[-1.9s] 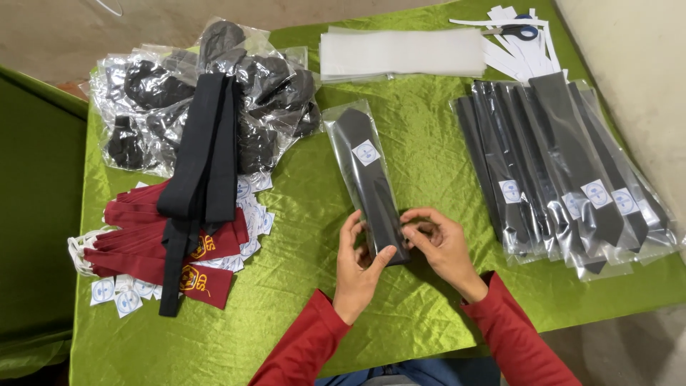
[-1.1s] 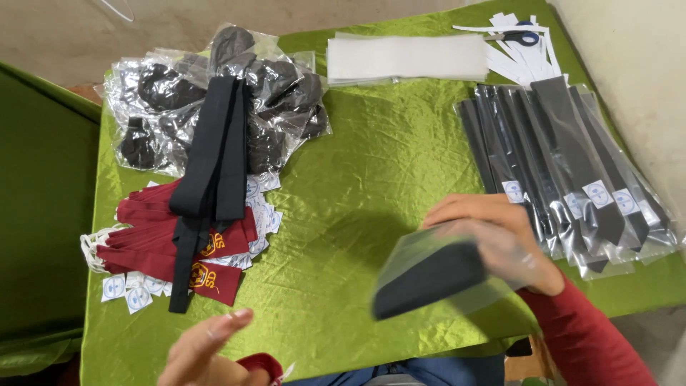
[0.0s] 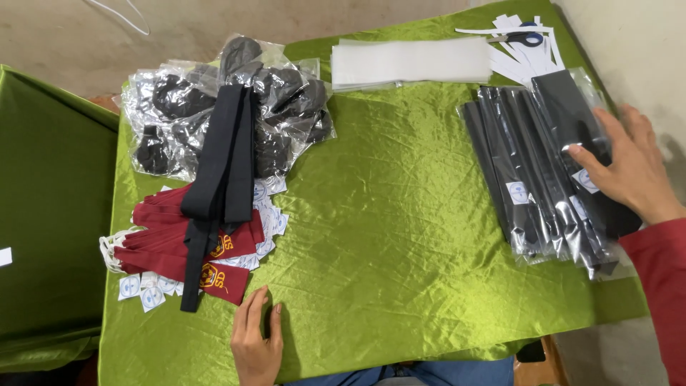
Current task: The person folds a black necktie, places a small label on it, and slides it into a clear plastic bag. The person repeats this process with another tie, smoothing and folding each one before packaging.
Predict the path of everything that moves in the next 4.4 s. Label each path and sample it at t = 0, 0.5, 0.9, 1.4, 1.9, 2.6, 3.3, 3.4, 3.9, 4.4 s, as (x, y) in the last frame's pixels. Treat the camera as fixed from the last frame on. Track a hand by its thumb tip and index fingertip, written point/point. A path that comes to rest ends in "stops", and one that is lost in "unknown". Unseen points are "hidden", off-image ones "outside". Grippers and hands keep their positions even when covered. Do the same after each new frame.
black necktie: (217, 154) (217, 154) (217, 154) (217, 154) (205, 160) (305, 220) (283, 289) (281, 282) (280, 276) (286, 283)
left hand: (278, 307)/(265, 289) (262, 305)/(251, 290) (205, 225)/(176, 210) (184, 210)/(161, 198) (202, 212)/(177, 208) (350, 317)/(348, 325) (187, 385)/(174, 375) outside/(173, 373) (169, 382)/(160, 369) (157, 375)/(164, 373)
right hand: (572, 151)/(596, 108) (544, 169)/(564, 126) (602, 166)/(604, 149) (508, 229)/(511, 218) (451, 248)/(452, 243) (329, 274)/(321, 266) (421, 123)/(415, 107) (422, 125)/(415, 111) (337, 232)/(302, 227) (367, 219)/(376, 216)

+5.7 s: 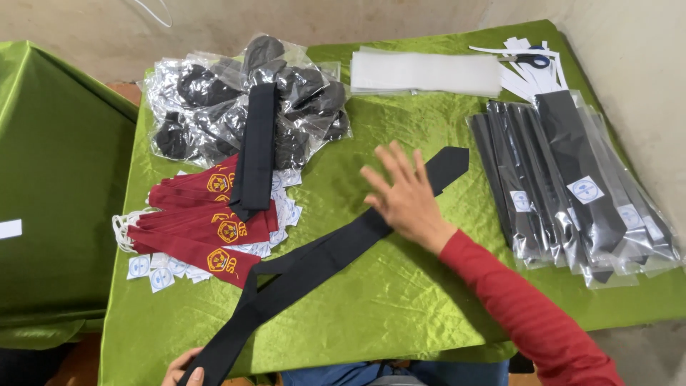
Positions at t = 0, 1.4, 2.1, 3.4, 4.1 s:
black necktie: (316, 263) (365, 254) (448, 204) (346, 237) (347, 240)
left hand: (198, 370)/(206, 383) (346, 339)/(339, 327) unknown
right hand: (369, 202)/(366, 174) (353, 318)/(334, 310) outside (293, 292)/(275, 276) (282, 339)/(264, 336)

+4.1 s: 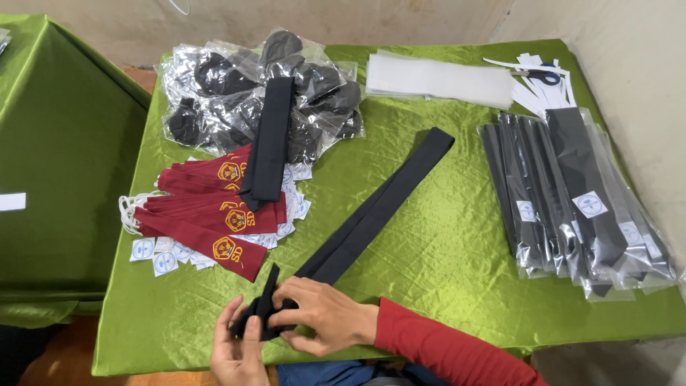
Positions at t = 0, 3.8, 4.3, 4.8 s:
black necktie: (356, 234) (306, 275) (296, 267) (300, 264)
right hand: (288, 327)/(270, 323) (419, 177)/(407, 160) (400, 180)/(412, 170) (415, 191)/(394, 179)

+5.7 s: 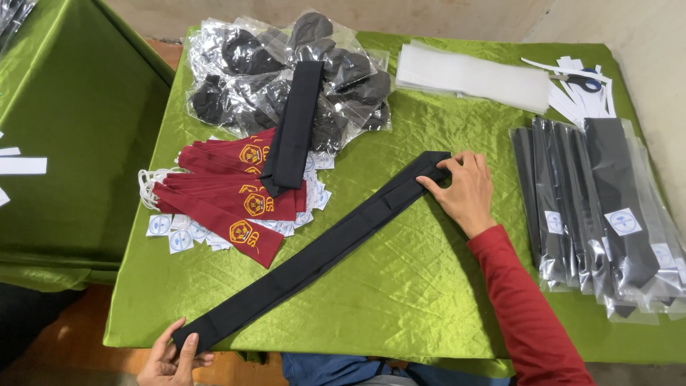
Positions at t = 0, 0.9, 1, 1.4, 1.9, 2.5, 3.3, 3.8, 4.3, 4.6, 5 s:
black necktie: (316, 255) (316, 259) (315, 259) (317, 258) (317, 257) (317, 257) (308, 261) (377, 226) (379, 207) (382, 208) (385, 207)
left hand: (193, 334)/(182, 318) (195, 346)/(158, 335) (202, 329)/(161, 323) (401, 245)/(396, 211) (407, 242)/(398, 209) (381, 260)/(367, 228) (177, 361)/(145, 356) (327, 304)/(304, 246) (338, 275)/(335, 248) (340, 278)/(341, 248) (344, 278)/(343, 247)
right hand: (420, 179)/(441, 167) (423, 167)/(432, 164) (423, 167)/(431, 163) (422, 170)/(432, 165) (406, 205)/(410, 175) (414, 198)/(419, 167) (400, 211)/(399, 183) (327, 296)/(325, 249) (417, 173)/(423, 160) (420, 177)/(425, 164) (426, 178)/(434, 167)

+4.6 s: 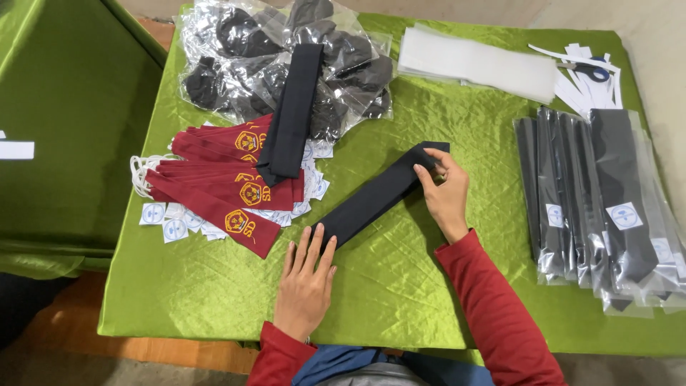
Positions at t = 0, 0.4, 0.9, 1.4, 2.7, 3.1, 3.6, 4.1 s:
left hand: (333, 267)/(334, 236) (338, 266)/(337, 236) (338, 263)/(346, 236) (356, 260)/(359, 231) (343, 265)/(342, 239) stops
right hand: (417, 165)/(422, 152) (423, 167)/(432, 155) (429, 165)/(440, 157) (431, 158)/(442, 163) (411, 182)/(424, 152) (435, 160)/(443, 150) (433, 152)/(434, 148) (434, 153)/(432, 145)

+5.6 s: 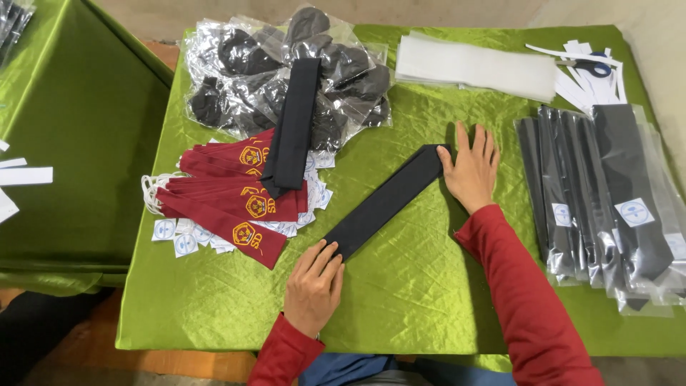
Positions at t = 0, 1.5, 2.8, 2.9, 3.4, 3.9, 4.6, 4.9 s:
black necktie: (384, 202) (409, 216) (420, 220) stops
left hand: (342, 264)/(342, 255) (383, 264)/(387, 235) (408, 207)/(397, 168) (407, 209)/(395, 169) (410, 242)/(408, 207) (440, 286)/(436, 251) (450, 302)/(434, 255) (453, 302)/(435, 254)
right hand: (442, 146)/(459, 123) (428, 249)/(414, 232) (460, 178)/(455, 156) (461, 180)/(454, 159) (457, 220)/(448, 212) (449, 258)/(439, 246) (428, 151)/(429, 126) (431, 211)/(421, 190)

